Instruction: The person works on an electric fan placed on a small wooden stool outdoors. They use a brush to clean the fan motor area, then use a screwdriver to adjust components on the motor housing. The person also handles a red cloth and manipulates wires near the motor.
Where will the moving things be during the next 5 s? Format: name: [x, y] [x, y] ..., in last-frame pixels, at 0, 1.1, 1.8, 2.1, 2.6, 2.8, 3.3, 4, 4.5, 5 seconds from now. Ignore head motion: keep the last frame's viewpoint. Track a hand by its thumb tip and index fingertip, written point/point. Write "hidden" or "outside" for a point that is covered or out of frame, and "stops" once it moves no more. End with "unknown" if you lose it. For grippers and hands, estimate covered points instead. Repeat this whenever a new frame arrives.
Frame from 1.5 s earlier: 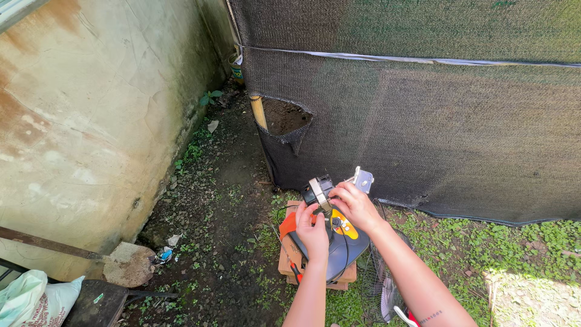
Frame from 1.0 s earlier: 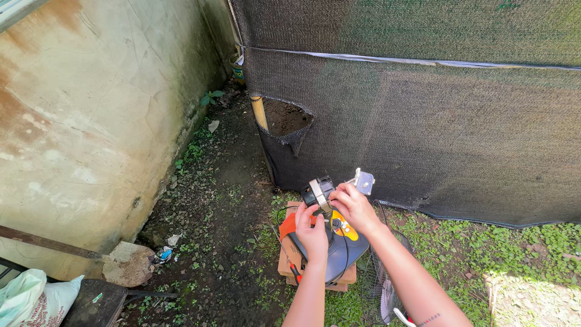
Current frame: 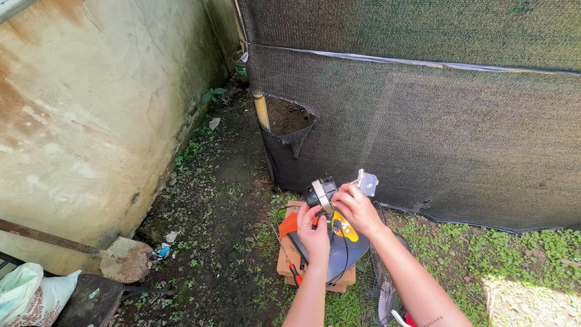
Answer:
thin metal bolt: hidden hidden hidden hidden hidden hidden hidden hidden [298, 211] [244, 236]
left hand: [323, 217]/[319, 208] [323, 217]/[320, 208] [323, 216]/[319, 207] [323, 216]/[319, 207] [323, 215]/[319, 207] [323, 215]/[319, 207] [323, 215]/[320, 207] [322, 215]/[318, 207] [296, 216]/[285, 204] [257, 246]/[251, 237]
right hand: [334, 205]/[335, 199] [345, 202]/[335, 194] [347, 205]/[335, 195] [348, 205]/[334, 197] [347, 205]/[333, 196] [337, 205]/[335, 198] [334, 203]/[337, 188] [333, 203]/[334, 198] [318, 244]/[316, 238] [300, 260]/[297, 255]

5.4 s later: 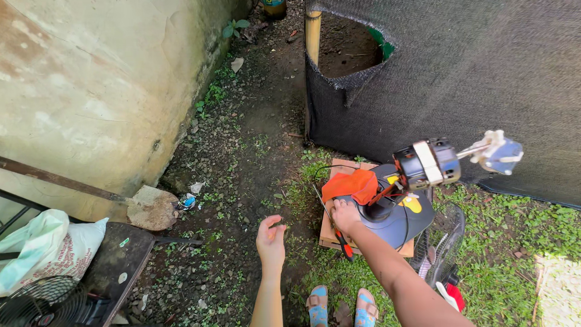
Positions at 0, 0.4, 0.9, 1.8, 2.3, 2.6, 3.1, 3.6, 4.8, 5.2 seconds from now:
thin metal bolt: [282, 225] [283, 224] [296, 218] [327, 204] [406, 172] [431, 181] [439, 163] [430, 162] [410, 139] [381, 139]
left hand: [283, 224]/[278, 215] [284, 224]/[280, 216] [291, 219]/[287, 210] [326, 205]/[326, 197] [399, 186]/[398, 157] [438, 196]/[446, 151] [449, 176]/[439, 171] [426, 161]/[419, 176] [409, 137]/[403, 148] [374, 136]/[372, 154]
right hand: [334, 215]/[335, 210] [332, 213]/[335, 209] [335, 215]/[335, 209] [327, 219]/[329, 201] [430, 190]/[427, 177] [425, 181]/[432, 193] [439, 154]/[435, 170] [440, 161]/[426, 159] [413, 141]/[409, 136] [430, 139]/[429, 133]

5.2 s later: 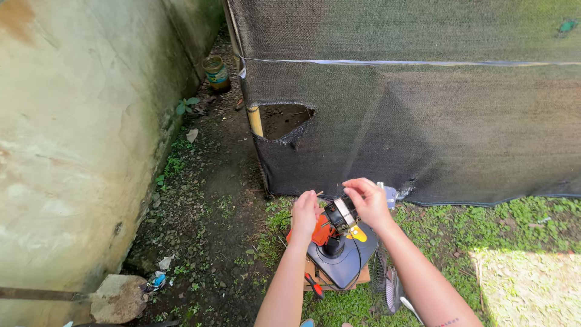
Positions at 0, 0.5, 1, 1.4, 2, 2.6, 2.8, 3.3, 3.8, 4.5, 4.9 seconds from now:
black and silver electric fan motor: [343, 213] [343, 213] [342, 212] [343, 211] [343, 208] [344, 207] [343, 207] [343, 203] stops
thin metal bolt: [319, 193] [329, 207] [333, 206] hidden hidden hidden hidden hidden hidden hidden hidden
left hand: [313, 192]/[315, 205] [327, 211]/[325, 207] [331, 209]/[329, 206] [330, 209]/[331, 202] [336, 212]/[330, 204] [337, 212]/[330, 203] [343, 213]/[329, 202] [343, 207]/[330, 195] [349, 205]/[331, 194] [344, 201]/[330, 192] [345, 201]/[331, 192]

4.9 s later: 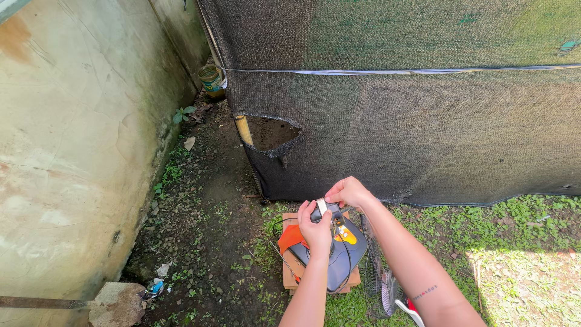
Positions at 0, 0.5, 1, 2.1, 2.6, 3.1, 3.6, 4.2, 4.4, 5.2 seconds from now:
left hand: [328, 212]/[315, 203] [328, 212]/[315, 203] [327, 212]/[314, 203] [327, 212]/[313, 203] [327, 213]/[313, 203] [309, 211]/[313, 203] [313, 203]/[313, 201] stops

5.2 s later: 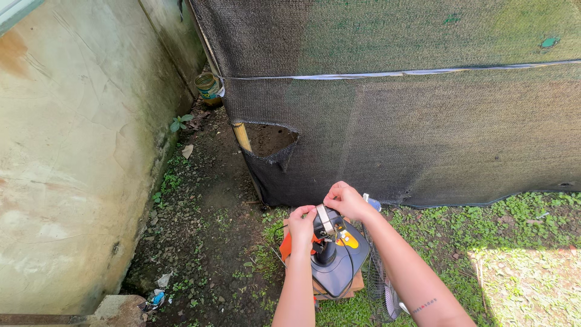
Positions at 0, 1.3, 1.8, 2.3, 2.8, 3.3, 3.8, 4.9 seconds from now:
left hand: [315, 208]/[315, 207] [314, 209]/[313, 208] [313, 210]/[313, 209] [313, 210]/[314, 208] [315, 210]/[314, 209] [319, 233]/[315, 228] [320, 236]/[320, 233] [321, 234]/[321, 231]
right hand: [326, 204]/[328, 203] [325, 206]/[327, 204] [326, 208]/[327, 205] [327, 210]/[327, 206] [326, 206]/[326, 205] [343, 220]/[342, 216] [336, 231]/[336, 226] [338, 230]/[336, 224]

